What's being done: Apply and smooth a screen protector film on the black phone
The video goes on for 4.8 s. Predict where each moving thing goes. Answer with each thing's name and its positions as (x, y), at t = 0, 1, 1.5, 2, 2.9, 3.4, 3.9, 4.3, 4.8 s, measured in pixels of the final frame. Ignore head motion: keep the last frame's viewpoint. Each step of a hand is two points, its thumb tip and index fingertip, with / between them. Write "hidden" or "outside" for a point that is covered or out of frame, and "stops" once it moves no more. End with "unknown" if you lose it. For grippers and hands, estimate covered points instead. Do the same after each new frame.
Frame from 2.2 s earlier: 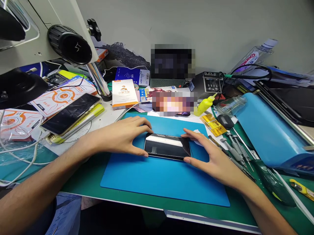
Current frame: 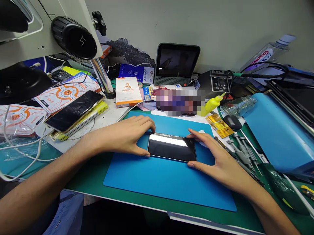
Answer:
left hand: (150, 154)/(154, 134) (149, 155)/(153, 133) (149, 155)/(153, 133) (149, 154)/(154, 134) (150, 154)/(154, 134) (150, 154)/(154, 134) (150, 154)/(155, 133) (154, 156)/(156, 135) (156, 163)/(167, 128)

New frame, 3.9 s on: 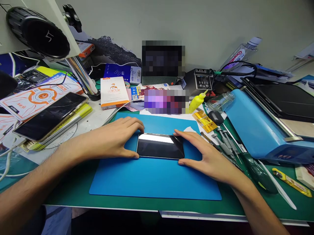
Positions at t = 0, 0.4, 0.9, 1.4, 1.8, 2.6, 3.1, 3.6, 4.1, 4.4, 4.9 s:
left hand: (139, 155)/(144, 133) (143, 156)/(145, 135) (144, 163)/(154, 127) (147, 135)/(150, 141) (146, 136)/(149, 140) stops
right hand: (179, 158)/(175, 130) (178, 159)/(175, 129) (180, 156)/(180, 125) (181, 155)/(181, 124) (153, 164)/(153, 140) (141, 163)/(149, 137) (140, 167)/(144, 143) (145, 162)/(149, 140) (146, 161)/(152, 138) (167, 147)/(170, 133) (171, 151)/(181, 131)

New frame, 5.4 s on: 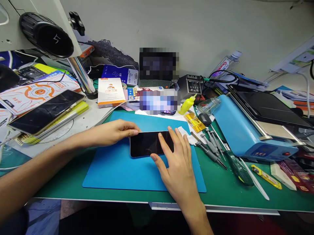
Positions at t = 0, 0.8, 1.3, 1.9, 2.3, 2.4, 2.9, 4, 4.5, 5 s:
right hand: (152, 154)/(158, 133) (163, 146)/(171, 130) (160, 151)/(163, 137) (172, 150)/(171, 137) (162, 148)/(169, 133) (162, 151)/(168, 136) (171, 160)/(171, 144) (168, 154)/(173, 139) (168, 154)/(173, 140) (171, 150)/(174, 134)

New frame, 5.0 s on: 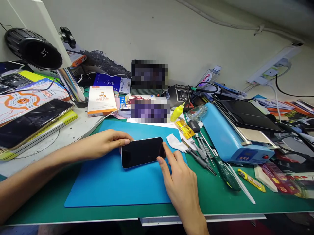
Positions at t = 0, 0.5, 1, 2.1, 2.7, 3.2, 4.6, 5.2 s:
small white cleaning cloth: (175, 142) (175, 142) (175, 142) (173, 142) (159, 142) (159, 144) (152, 147) (145, 151)
left hand: (131, 142)/(135, 145) (133, 145)/(135, 145) (133, 155)/(134, 146) (134, 167)/(132, 137) (133, 166)/(131, 139) (131, 164)/(130, 139) (132, 165)/(131, 138) (114, 141)/(123, 134)
right hand: (161, 158)/(164, 142) (167, 146)/(163, 147) (166, 149)/(164, 151) (177, 148)/(172, 147) (155, 168)/(154, 148) (152, 170)/(153, 149) (145, 178)/(151, 150) (135, 179)/(140, 150)

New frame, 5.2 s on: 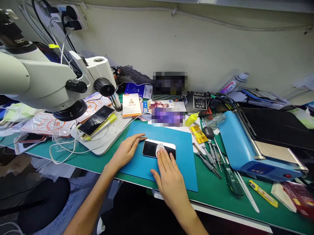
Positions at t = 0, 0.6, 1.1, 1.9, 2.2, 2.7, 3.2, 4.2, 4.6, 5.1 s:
small white cleaning cloth: (160, 149) (150, 137) (143, 139) (152, 142) (154, 149) (160, 149) (168, 149) (174, 152) (173, 144) (171, 142)
left hand: (140, 140)/(146, 135) (126, 138)/(128, 145) (126, 139)/(128, 145) (127, 139)/(129, 145) stops
right hand: (152, 167)/(156, 148) (141, 157)/(146, 141) (135, 158)/(141, 142) (143, 162)/(149, 146) (144, 171)/(150, 152) (149, 170)/(157, 151) (157, 169)/(165, 150) (161, 170)/(172, 152) (161, 163)/(172, 145) (159, 162)/(169, 144)

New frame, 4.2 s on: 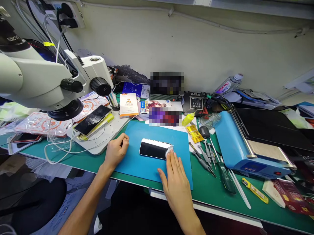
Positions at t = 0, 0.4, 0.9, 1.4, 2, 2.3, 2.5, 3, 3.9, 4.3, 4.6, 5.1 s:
small white cleaning cloth: (170, 151) (170, 143) (167, 141) (167, 138) (163, 142) (161, 141) (159, 142) (148, 145) (144, 149) (191, 139) (186, 139) (186, 139)
left hand: (126, 138)/(127, 144) (126, 139)/(127, 145) (126, 138)/(127, 145) (125, 138)/(127, 144) (125, 138)/(127, 144) (126, 139)/(128, 144) (125, 138)/(127, 144) (126, 138)/(127, 144) (125, 138)/(126, 145) (126, 139)/(127, 145) (130, 139)/(133, 141) (144, 156)/(145, 137)
right hand: (157, 169)/(168, 151) (157, 161)/(168, 144) (155, 161)/(166, 143) (156, 156)/(165, 139) (151, 162)/(160, 144) (150, 161)/(158, 143) (147, 163)/(156, 144) (136, 164)/(144, 145) (148, 158)/(139, 151) (194, 142)/(189, 135) (187, 143)/(186, 134) (178, 160)/(176, 152)

